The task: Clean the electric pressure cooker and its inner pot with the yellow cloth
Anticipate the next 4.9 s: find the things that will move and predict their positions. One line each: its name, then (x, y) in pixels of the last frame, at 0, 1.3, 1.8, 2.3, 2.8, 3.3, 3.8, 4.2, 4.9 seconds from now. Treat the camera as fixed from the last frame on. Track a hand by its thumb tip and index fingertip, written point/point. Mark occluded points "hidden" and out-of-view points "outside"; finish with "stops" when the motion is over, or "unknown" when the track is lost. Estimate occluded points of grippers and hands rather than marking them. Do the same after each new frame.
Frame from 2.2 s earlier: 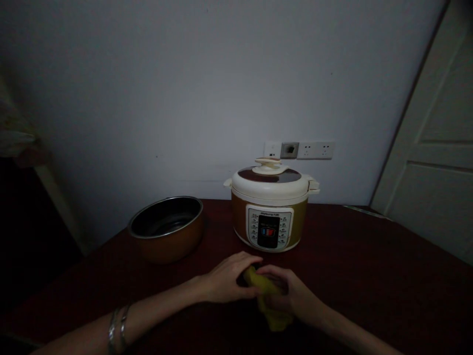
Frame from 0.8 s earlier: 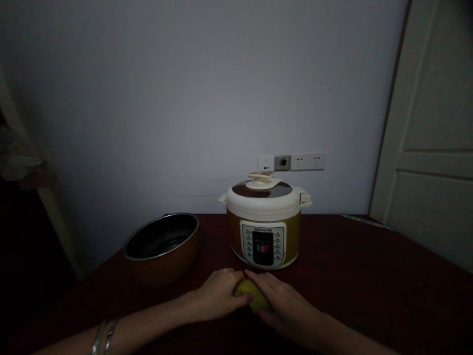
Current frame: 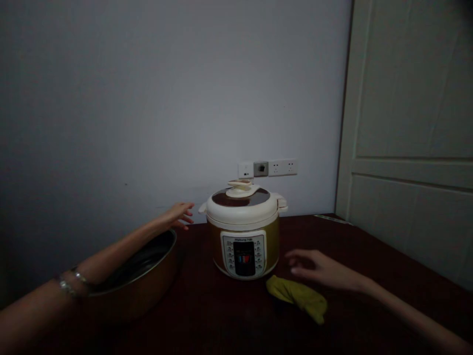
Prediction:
gold and white electric pressure cooker: (243, 243) (242, 231) stops
white and brown cooker lid: (242, 201) (239, 194) (239, 194) (239, 195) (239, 195) (237, 195) (240, 185) (254, 168) (287, 155)
left hand: (196, 204)/(193, 208) (209, 190)/(206, 202) (210, 191)/(206, 204) (209, 191)/(207, 210) (222, 175)/(222, 173) (219, 168)/(223, 169) (205, 178)/(209, 179) (203, 191)/(206, 192) (204, 196)/(204, 203)

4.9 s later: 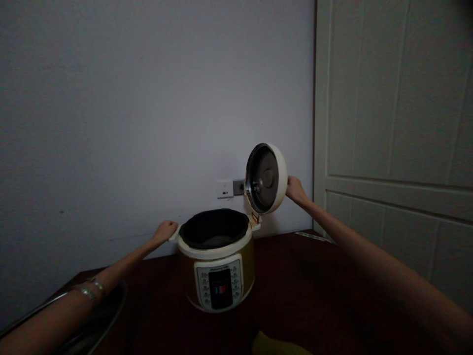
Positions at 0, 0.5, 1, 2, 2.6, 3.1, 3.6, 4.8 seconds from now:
white and brown cooker lid: (265, 178) (276, 182) stops
orange inner pot with dark lining: (85, 327) (85, 327) (85, 327) (85, 327) (85, 327) (76, 344) outside outside
left hand: (176, 224)/(176, 233) (177, 224)/(176, 233) (177, 225)/(178, 232) (173, 224)/(176, 228) (64, 279)/(58, 287) (21, 334)/(10, 345) (4, 336)/outside outside
right hand: (278, 183)/(275, 184) (288, 192)/(284, 192) (288, 193)/(285, 190) (280, 260)/(269, 254) (129, 324)/(139, 308) (105, 328)/(111, 316) (131, 338)/(129, 342) outside

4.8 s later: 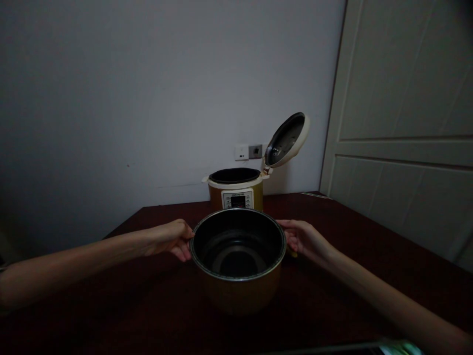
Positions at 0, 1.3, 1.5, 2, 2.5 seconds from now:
yellow cloth: (291, 250) (291, 250) (289, 237) (285, 207) (231, 241)
left hand: (194, 239)/(196, 245) (233, 210)/(229, 216) (237, 214)/(233, 220) (236, 212)/(234, 220) (234, 214)/(239, 213)
right hand: (281, 225)/(274, 225) (281, 250)/(270, 241) (281, 254)/(276, 249) (288, 211)/(282, 204) (242, 242)/(232, 246)

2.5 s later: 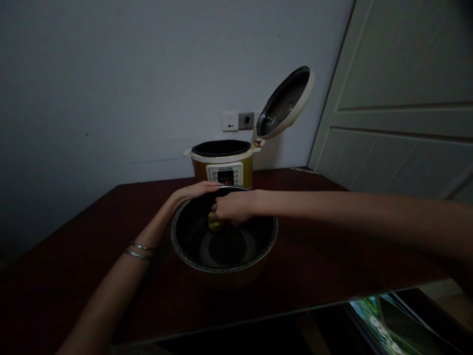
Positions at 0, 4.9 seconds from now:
right hand: (227, 220)/(217, 225) (240, 239)/(242, 235)

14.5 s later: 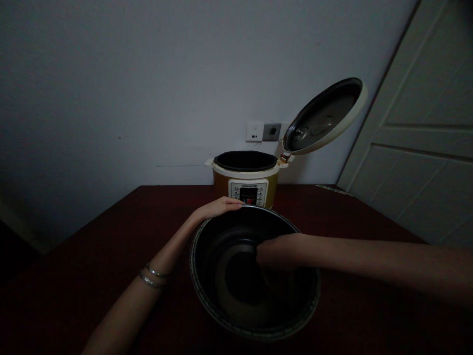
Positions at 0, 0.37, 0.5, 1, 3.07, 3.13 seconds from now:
yellow cloth: (277, 281) (218, 271) (229, 249) (265, 292) (273, 305) (280, 290)
left hand: (244, 208)/(248, 208) (243, 208)/(248, 208) (243, 208)/(247, 207) (243, 209)/(246, 207) (230, 211)/(236, 208) (230, 211)/(237, 208)
right hand: (280, 273)/(277, 276) (235, 279)/(228, 284) (238, 268)/(230, 270) (266, 304)/(260, 290) (283, 317)/(291, 316) (298, 298)/(297, 293)

